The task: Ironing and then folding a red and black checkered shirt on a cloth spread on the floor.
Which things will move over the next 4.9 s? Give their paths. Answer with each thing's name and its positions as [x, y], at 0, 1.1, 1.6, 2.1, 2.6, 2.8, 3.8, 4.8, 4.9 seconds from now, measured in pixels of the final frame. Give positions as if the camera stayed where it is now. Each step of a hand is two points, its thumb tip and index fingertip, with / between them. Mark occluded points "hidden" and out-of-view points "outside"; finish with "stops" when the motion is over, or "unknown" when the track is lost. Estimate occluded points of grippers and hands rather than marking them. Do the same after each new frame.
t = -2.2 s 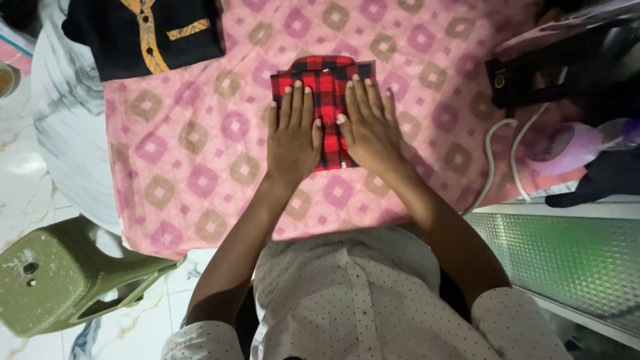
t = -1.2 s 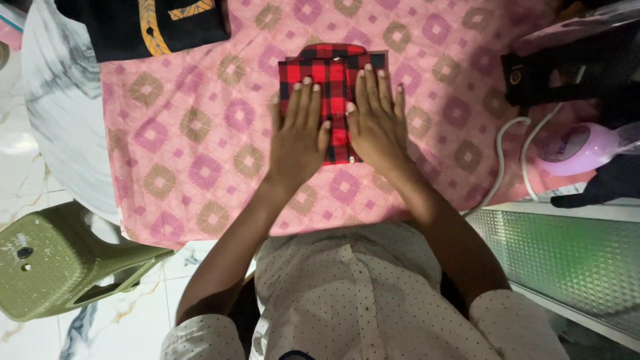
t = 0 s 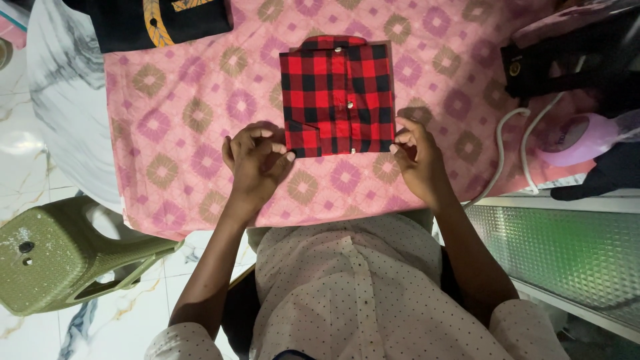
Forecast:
left hand: [295, 161]/[287, 156] [290, 160]/[283, 153] [270, 148]/[264, 132] [302, 187]/[281, 153] [337, 123]/[323, 88] [324, 137]/[310, 101] [303, 90]/[291, 57] [306, 97]/[288, 65] [301, 102]/[282, 71]
right hand: [391, 149]/[398, 120] [397, 151]/[404, 134] [406, 150]/[409, 111] [383, 182]/[389, 146] [349, 121]/[358, 87] [372, 134]/[381, 99] [387, 86]/[395, 55] [379, 93]/[391, 62] [385, 96]/[399, 64]

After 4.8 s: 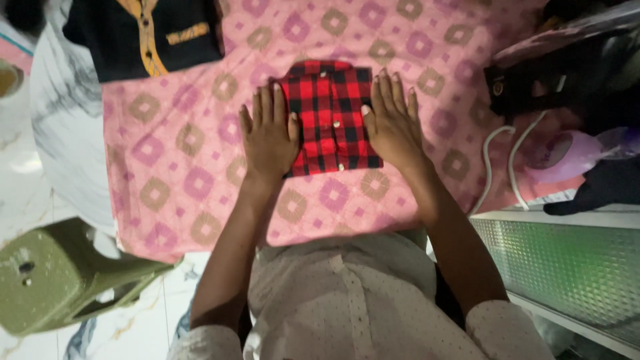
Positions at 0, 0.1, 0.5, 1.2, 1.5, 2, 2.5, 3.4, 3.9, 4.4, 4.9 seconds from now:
red and black checkered shirt: [326, 120] [326, 120] [326, 120] [326, 120] [326, 120] [323, 117] [297, 79] [325, 123] [319, 118] stops
left hand: [294, 116]/[275, 85] [288, 120]/[270, 91] [271, 163]/[251, 128] [278, 182]/[278, 167] [284, 175]/[279, 163] [280, 181]/[280, 173] [330, 150]/[311, 144] [291, 189]/[290, 168] [285, 161]/[282, 138] [268, 116]/[267, 95] [259, 85]/[257, 87]
right hand: [366, 110]/[377, 80] [372, 113]/[384, 81] [378, 148]/[384, 109] [369, 171]/[366, 157] [309, 183]/[307, 155] [288, 162]/[293, 146] [301, 77]/[312, 74] [380, 160]/[392, 127] [360, 129]/[370, 85] [355, 97]/[351, 62] [270, 163]/[271, 140]

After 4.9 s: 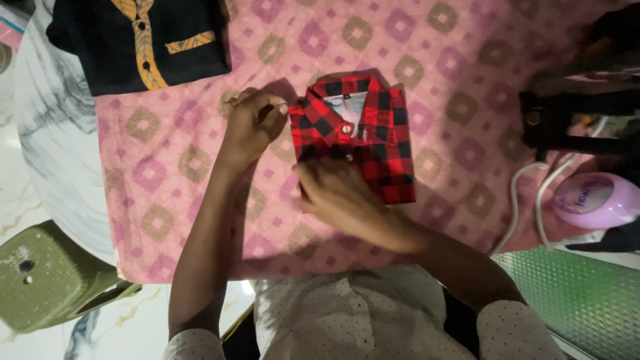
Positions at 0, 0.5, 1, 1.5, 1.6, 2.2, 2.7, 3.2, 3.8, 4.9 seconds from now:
left hand: [287, 110]/[285, 111] [291, 113]/[287, 111] [297, 116]/[288, 112] [281, 96]/[275, 96] [280, 100]/[276, 98] [287, 118]/[286, 110] [290, 117]/[287, 110] [325, 147]/[321, 123] [316, 153]/[314, 146] [320, 158]/[319, 120]
right hand: [297, 194]/[300, 171] [306, 209]/[299, 198] [311, 204]/[301, 191] [310, 201]/[299, 190] [311, 200]/[300, 188] [397, 99]/[393, 92] [401, 102]/[401, 100] [392, 116]/[386, 90] [374, 146]/[360, 117] [385, 140]/[366, 115]

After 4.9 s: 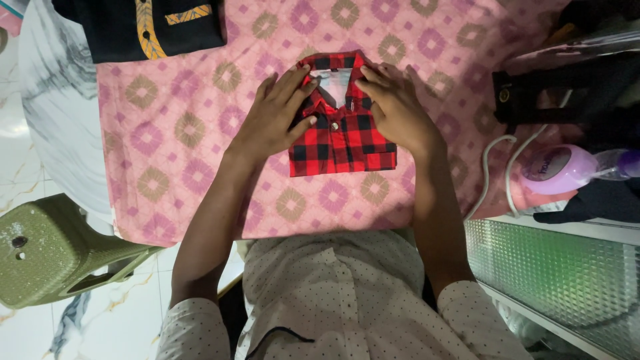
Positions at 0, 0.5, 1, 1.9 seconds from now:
red and black checkered shirt: [339, 119] [339, 119] [345, 116] [322, 87]
left hand: [314, 117]/[314, 79] [323, 105]/[302, 68] [303, 101]/[277, 80] [272, 66]/[262, 59]
right hand: [378, 102]/[360, 78] [353, 103]/[363, 67] [390, 97]/[401, 97] [369, 70]/[381, 57]

